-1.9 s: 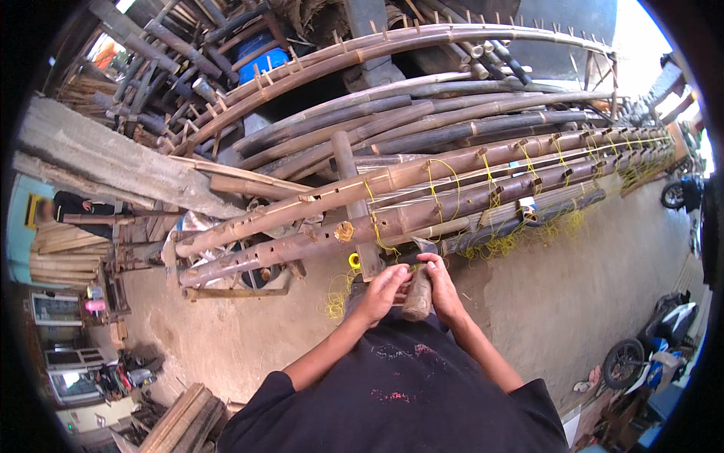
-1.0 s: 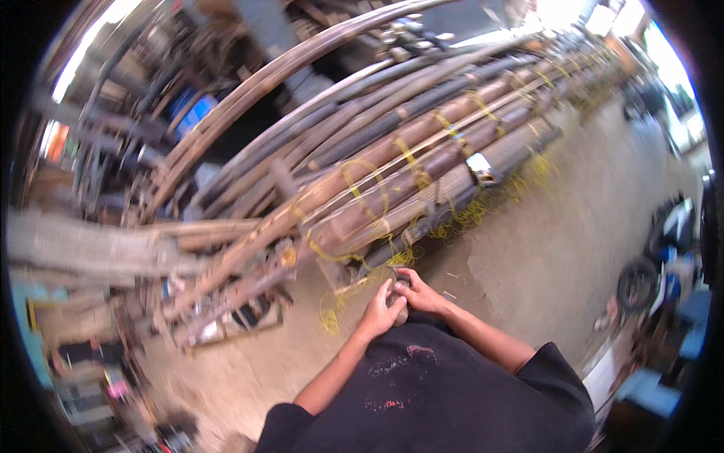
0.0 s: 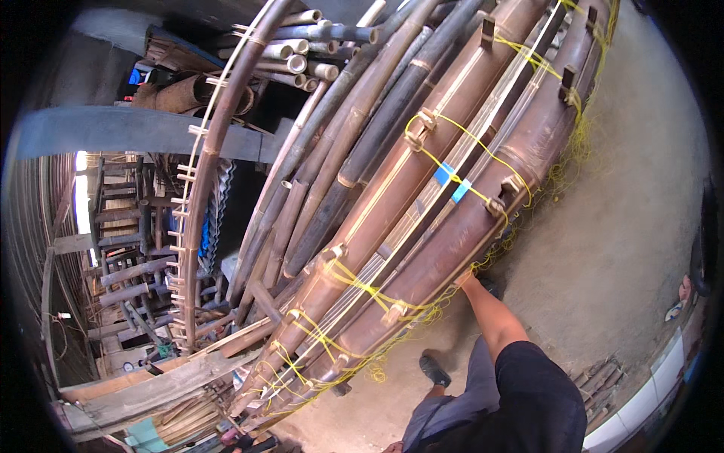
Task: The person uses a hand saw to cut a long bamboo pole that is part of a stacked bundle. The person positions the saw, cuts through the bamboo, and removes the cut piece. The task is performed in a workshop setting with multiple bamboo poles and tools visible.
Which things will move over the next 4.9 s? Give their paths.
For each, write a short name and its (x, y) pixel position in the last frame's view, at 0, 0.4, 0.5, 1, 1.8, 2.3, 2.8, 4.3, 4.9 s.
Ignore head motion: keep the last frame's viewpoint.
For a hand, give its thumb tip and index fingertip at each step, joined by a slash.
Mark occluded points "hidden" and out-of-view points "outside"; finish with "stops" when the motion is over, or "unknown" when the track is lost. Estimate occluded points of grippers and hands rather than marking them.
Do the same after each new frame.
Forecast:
hand saw with blue blade: (454, 183) (467, 200) (465, 193) (436, 222) (462, 408) (361, 404) (305, 425) (283, 432) (278, 434)
left hand: (405, 427)/(404, 428) (428, 441)/(430, 442) (430, 439)/(430, 440) (440, 435)/(440, 434) (410, 438)/(414, 433) outside outside (281, 377)/(281, 371) (279, 377)/(280, 373)
right hand: (445, 268)/(454, 252) (468, 255)/(474, 243) (475, 248)/(481, 237) (490, 225)/(493, 221) (442, 433)/(460, 424) outside outside/(328, 446) outside/(315, 452) outside/(306, 445)

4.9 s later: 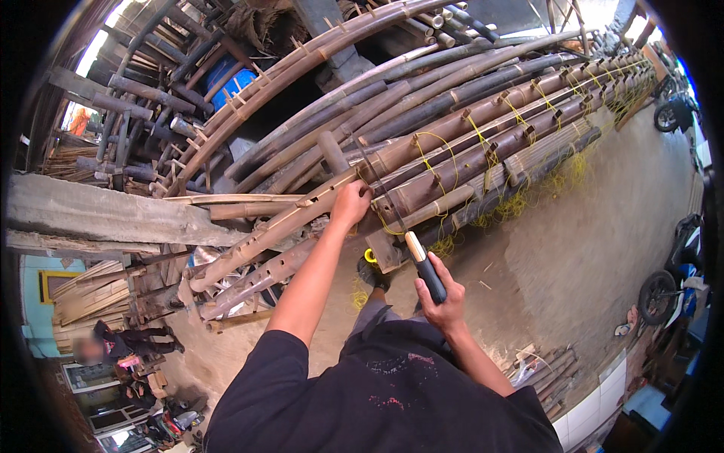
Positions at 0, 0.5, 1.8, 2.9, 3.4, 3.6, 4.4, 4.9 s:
hand saw with blue blade: (403, 224) (396, 229) (394, 225) (393, 224) (400, 220) (392, 212) (392, 204) (387, 206)
left hand: (371, 191)/(367, 191) (361, 174)/(347, 160) (363, 174)/(350, 164) (363, 177)/(350, 171) (362, 172)/(349, 165) (360, 169)/(348, 162) stops
right hand: (415, 281)/(431, 252) (414, 283)/(427, 253) (413, 284)/(426, 255) (413, 280)/(425, 251) (415, 276)/(426, 248) (411, 265)/(422, 237) (412, 256)/(422, 230) (404, 261)/(416, 234)

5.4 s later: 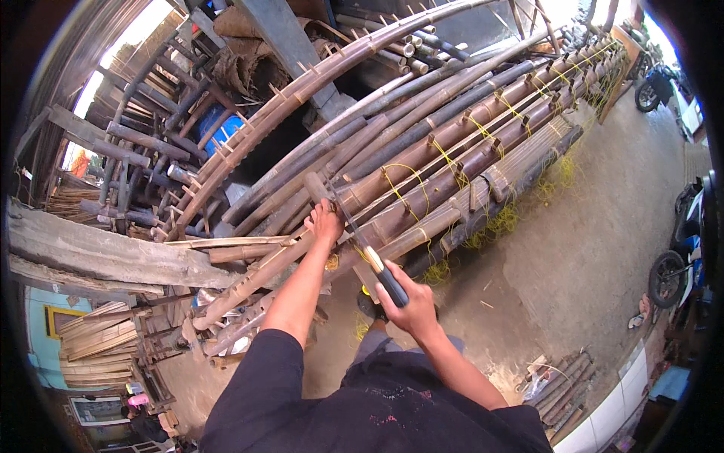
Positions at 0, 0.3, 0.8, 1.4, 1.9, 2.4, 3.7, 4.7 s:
hand saw with blue blade: (359, 237) (362, 238) (356, 234) (356, 232) (357, 238) (363, 241) (365, 247) (372, 260)
right hand: (379, 284)/(387, 257) (381, 283)/(389, 256) (377, 279)/(385, 253) (377, 281)/(386, 254) (379, 282)/(387, 255) (384, 288)/(393, 263) (391, 299)/(400, 272) (397, 313)/(410, 286)

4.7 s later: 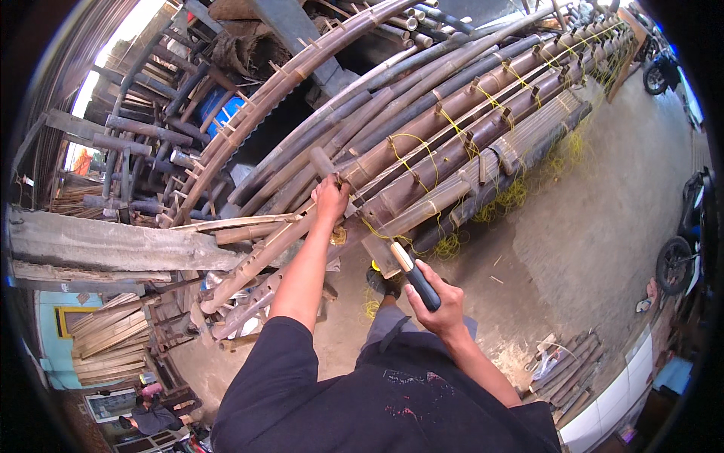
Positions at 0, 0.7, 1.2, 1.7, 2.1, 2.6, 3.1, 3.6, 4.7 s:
hand saw with blue blade: (381, 232) (378, 231) (379, 231) (378, 231) (375, 225) (373, 225) (367, 220) (372, 225) (391, 214)
left hand: (347, 183)/(337, 176) (329, 174)/(341, 174) (343, 175)/(345, 179) (347, 174)/(349, 180) (346, 174)/(347, 181) (342, 178)/(343, 182) (343, 176)/(342, 182) (343, 177)/(342, 183) (341, 184)/(340, 170)
right hand: (408, 287)/(421, 259) (406, 293)/(417, 266) (405, 294)/(417, 266) (404, 293)/(416, 265) (400, 284)/(410, 255) (396, 281)/(407, 253) (389, 274)/(399, 245) (399, 279)/(411, 251) (415, 274)/(428, 247)

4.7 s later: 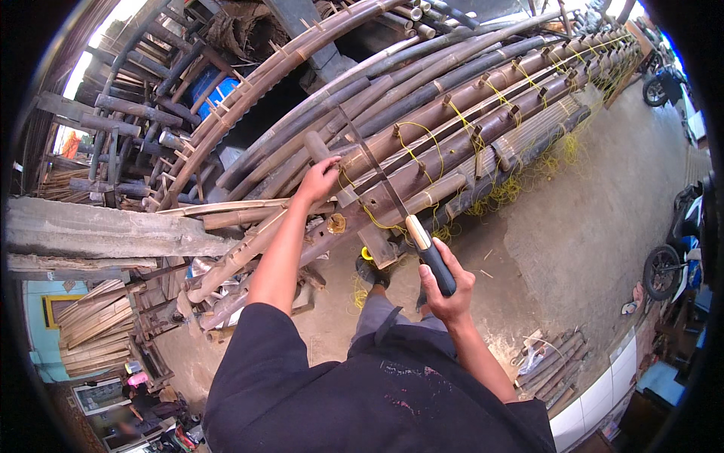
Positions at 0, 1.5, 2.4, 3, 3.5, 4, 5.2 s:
hand saw with blue blade: (398, 204) (380, 214) (380, 220) (374, 210) (373, 216) (371, 202) (381, 215)
left hand: (340, 170)/(338, 156) (345, 172)/(334, 164) (338, 169)/(343, 164) (337, 167)/(342, 163) (337, 168)/(339, 164) (334, 172)/(336, 159) (349, 190)/(332, 169)
right hand: (420, 267)/(434, 239) (402, 272)/(414, 244) (403, 279)/(416, 252) (394, 269)/(406, 241) (394, 270)/(406, 242) (391, 255)/(403, 227) (402, 269)/(414, 239)

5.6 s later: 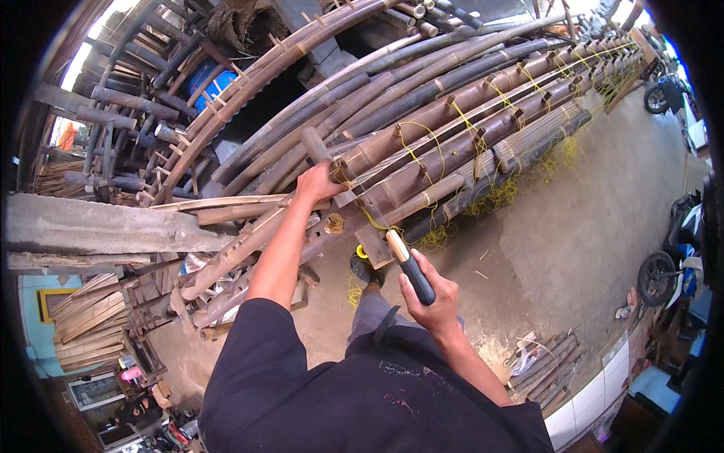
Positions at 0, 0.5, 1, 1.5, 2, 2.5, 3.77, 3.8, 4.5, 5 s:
hand saw with blue blade: (378, 220) (377, 221) (373, 218) (371, 218) (375, 213) (365, 208) (368, 213) (366, 207) (366, 203) (371, 219)
left hand: (343, 187)/(329, 169) (344, 172)/(327, 169) (344, 172)/(325, 172) (327, 165)/(330, 170) stops
right hand: (401, 281)/(414, 253) (398, 283)/(412, 253) (393, 278)/(406, 246) (392, 280)/(406, 250) (392, 273)/(406, 243) (383, 273)/(396, 242) (379, 271)/(392, 239) (377, 268)/(390, 236) (379, 268)/(393, 233) (384, 273)/(399, 240)

